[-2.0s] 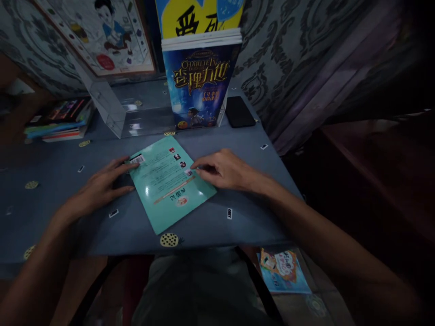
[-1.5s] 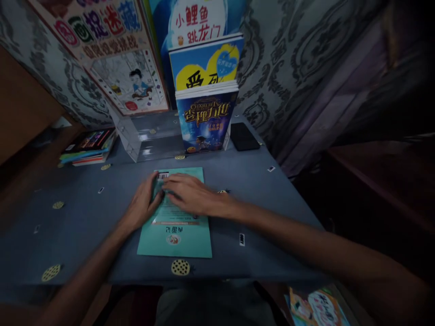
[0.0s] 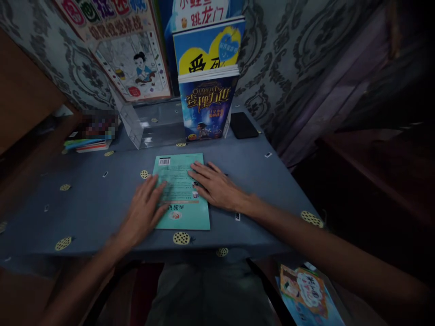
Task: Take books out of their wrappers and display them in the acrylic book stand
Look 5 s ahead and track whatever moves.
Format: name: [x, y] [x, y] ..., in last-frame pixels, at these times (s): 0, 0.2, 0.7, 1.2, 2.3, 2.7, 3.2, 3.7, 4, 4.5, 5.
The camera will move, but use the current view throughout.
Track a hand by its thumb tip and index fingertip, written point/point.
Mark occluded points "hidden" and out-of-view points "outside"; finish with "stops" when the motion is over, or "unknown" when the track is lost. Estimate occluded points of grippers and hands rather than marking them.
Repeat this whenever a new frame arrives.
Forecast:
teal and white Journey to the West book: [179, 189] [178, 190] [186, 230] [186, 239] [181, 177] [180, 189] [180, 191] [179, 189] [180, 189] [181, 185] [181, 185]
left hand: [168, 206]/[170, 185] [159, 203]/[157, 183] [166, 291]/[158, 225] [153, 259]/[158, 233] [156, 153]/[168, 161] [162, 168]/[160, 164] [165, 162]/[168, 149] [166, 161]/[169, 151] [167, 161]/[173, 154] [190, 178]/[197, 172] [196, 226]/[210, 215]
right hand: [194, 185]/[185, 174] [196, 200]/[188, 184] [225, 281]/[196, 231] [223, 250]/[196, 246] [200, 147]/[195, 159] [205, 161]/[206, 151] [176, 159]/[160, 153] [188, 149]/[183, 150] [192, 146]/[187, 148] [206, 151]/[201, 152] [201, 154]/[197, 156]

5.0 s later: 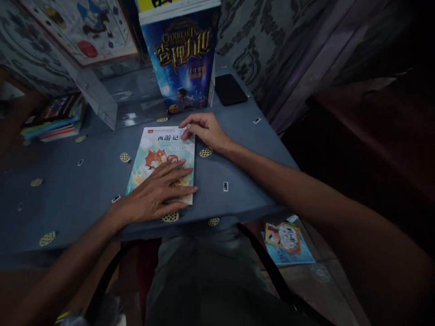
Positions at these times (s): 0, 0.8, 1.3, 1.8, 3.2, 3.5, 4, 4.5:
teal and white Journey to the West book: [164, 163] [152, 159] [156, 158] [156, 160] [148, 157] [150, 155] [151, 156] [147, 157]
left hand: [184, 203]/[198, 190] [179, 173]/[174, 162] [186, 159]/[182, 150] [187, 159]/[184, 151] [160, 197]/[162, 179] [158, 195]/[162, 179] [157, 195]/[163, 179] [150, 186]/[156, 175]
right hand: [184, 126]/[179, 129] [184, 125]/[183, 133] [198, 130]/[189, 137] [197, 130]/[189, 142] [178, 139]/[169, 141] [178, 171]/[162, 174] [174, 181]/[162, 188] [167, 190]/[165, 193]

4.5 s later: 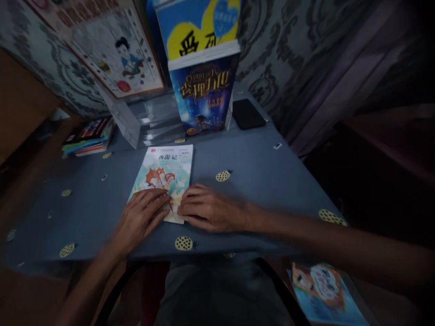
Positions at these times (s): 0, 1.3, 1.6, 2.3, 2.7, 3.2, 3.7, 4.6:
teal and white Journey to the West book: [164, 179] [178, 186] [175, 181] [161, 147] [176, 154] [187, 154] [180, 153] [143, 148]
left hand: [165, 209]/[171, 197] [148, 161]/[152, 159] [144, 150]/[149, 148] [92, 113]/[122, 114] [125, 144]/[146, 143] unknown
right hand: [182, 216]/[179, 218] [188, 159]/[191, 140] [187, 146]/[181, 154] [178, 126]/[165, 129] [200, 155]/[191, 155] [204, 161]/[198, 157] [203, 156]/[198, 148] [174, 135]/[186, 149]

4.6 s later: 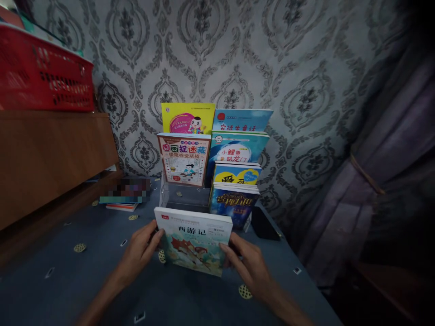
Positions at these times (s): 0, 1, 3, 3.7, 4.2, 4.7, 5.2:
teal and white Journey to the West book: [193, 242] [191, 236] [184, 154] [186, 160] stops
left hand: [165, 229]/[166, 236] [164, 223]/[164, 232] [162, 150]/[161, 157] [163, 151]/[162, 156] [165, 154]/[164, 155] stops
right hand: [222, 244]/[227, 258] [217, 235]/[220, 248] [205, 154]/[204, 156] [206, 157]/[206, 148] [204, 161]/[205, 147] [199, 166]/[197, 156] [199, 167]/[196, 160]

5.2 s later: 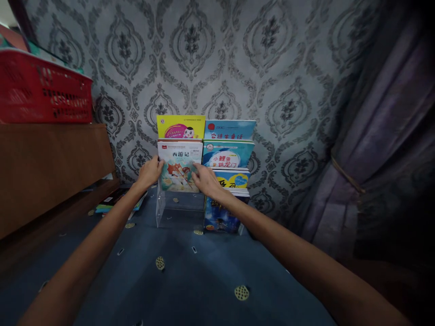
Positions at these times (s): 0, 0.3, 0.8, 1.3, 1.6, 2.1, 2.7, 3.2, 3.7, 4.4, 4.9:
red and black folk culture book: [120, 198] [120, 198] [120, 198] [120, 198] [120, 198] [120, 198] [120, 198] [120, 198] [118, 204] [125, 209] [122, 215]
left hand: [162, 161]/[160, 162] [162, 161]/[160, 163] [164, 163]/[160, 164] [162, 162]/[152, 150] [175, 163]/[176, 146] [177, 165]/[177, 149] [152, 225]/[157, 218] [135, 214]/[131, 202] [134, 211]/[134, 202] [134, 213]/[133, 212] [125, 219]/[131, 208]
right hand: [193, 173]/[190, 167] [194, 175]/[189, 170] [194, 175]/[189, 171] [203, 161]/[197, 159] [223, 147]/[217, 143] [210, 182]/[198, 181] [175, 259]/[165, 264] [175, 262]/[164, 267] stops

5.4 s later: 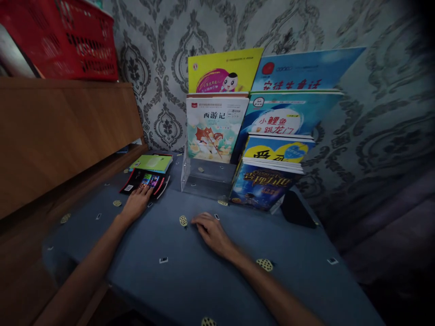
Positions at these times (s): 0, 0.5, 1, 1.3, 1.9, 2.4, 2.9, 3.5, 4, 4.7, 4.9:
red and black folk culture book: [145, 185] [147, 209] [163, 231] [166, 239] [187, 237] [197, 234] [201, 239] [201, 237] [203, 235] [208, 237] [207, 238]
left hand: [145, 196]/[154, 189] [147, 220]/[158, 210] [164, 245]/[178, 232] [166, 246]/[179, 238] [167, 198]/[168, 206] [175, 186]/[179, 194] [180, 208]/[181, 205] [181, 210]/[184, 205] stops
right hand: [198, 224]/[187, 225] [197, 223]/[187, 224] [187, 236]/[182, 231] [196, 227]/[186, 230] [213, 216]/[200, 215] [208, 225]/[205, 227] [209, 240]/[216, 242] [192, 219]/[186, 212] [201, 215]/[200, 204] [206, 215]/[204, 204] [201, 224]/[205, 207]

